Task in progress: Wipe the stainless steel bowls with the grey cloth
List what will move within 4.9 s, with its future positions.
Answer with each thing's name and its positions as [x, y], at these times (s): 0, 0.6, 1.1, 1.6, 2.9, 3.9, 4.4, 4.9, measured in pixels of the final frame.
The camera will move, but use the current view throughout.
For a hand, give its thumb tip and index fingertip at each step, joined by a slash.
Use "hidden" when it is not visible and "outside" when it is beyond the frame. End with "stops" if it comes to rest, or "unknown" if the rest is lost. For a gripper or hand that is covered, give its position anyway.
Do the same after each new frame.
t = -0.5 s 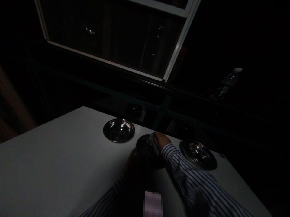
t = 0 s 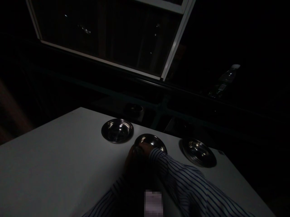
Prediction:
stainless steel bowl: [151, 148] [153, 153] [153, 152] [159, 156] [168, 147] [169, 151] stops
grey cloth: [140, 150] [179, 164] [185, 184] [189, 204] hidden [184, 191] stops
left hand: [141, 150]/[141, 145] [143, 152]/[145, 146] [143, 153]/[143, 149] [150, 157]/[150, 153] [166, 134]/[161, 132] [183, 144]/[180, 141] [182, 144]/[179, 141] unknown
right hand: [138, 148]/[138, 146] [180, 157]/[173, 153] [193, 178]/[188, 172] [194, 198]/[188, 184] [218, 156]/[213, 156] [212, 154]/[209, 155] [214, 154]/[210, 155] [215, 155]/[211, 156]

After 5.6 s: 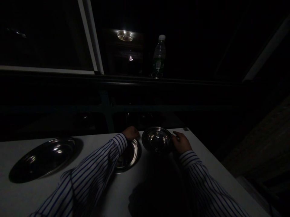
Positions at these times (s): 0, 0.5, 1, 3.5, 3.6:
stainless steel bowl: [158, 140] [158, 140] [158, 140] [127, 138] [125, 142]
left hand: [141, 136]/[141, 133] [140, 133]/[139, 131] [134, 129]/[133, 127] [112, 131]/[111, 137] [108, 137]/[107, 144]

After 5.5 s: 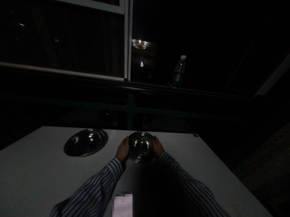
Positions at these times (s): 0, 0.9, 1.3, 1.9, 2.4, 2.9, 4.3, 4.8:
stainless steel bowl: [141, 146] [141, 147] [141, 146] [158, 143] [166, 140] stops

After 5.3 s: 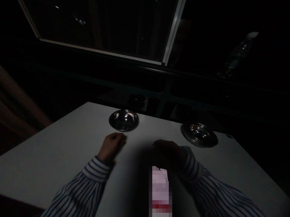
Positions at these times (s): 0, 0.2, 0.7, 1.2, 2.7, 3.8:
stainless steel bowl: [124, 120] [124, 120] [122, 119] [140, 121] [177, 140] [177, 140]
grey cloth: [188, 151] [188, 151] [188, 151] [188, 151] [192, 159] [172, 127]
left hand: [124, 134]/[124, 137] [111, 126]/[112, 127] [113, 125]/[111, 121] [127, 125]/[126, 119] [149, 132]/[147, 128] [165, 119]/[162, 117]

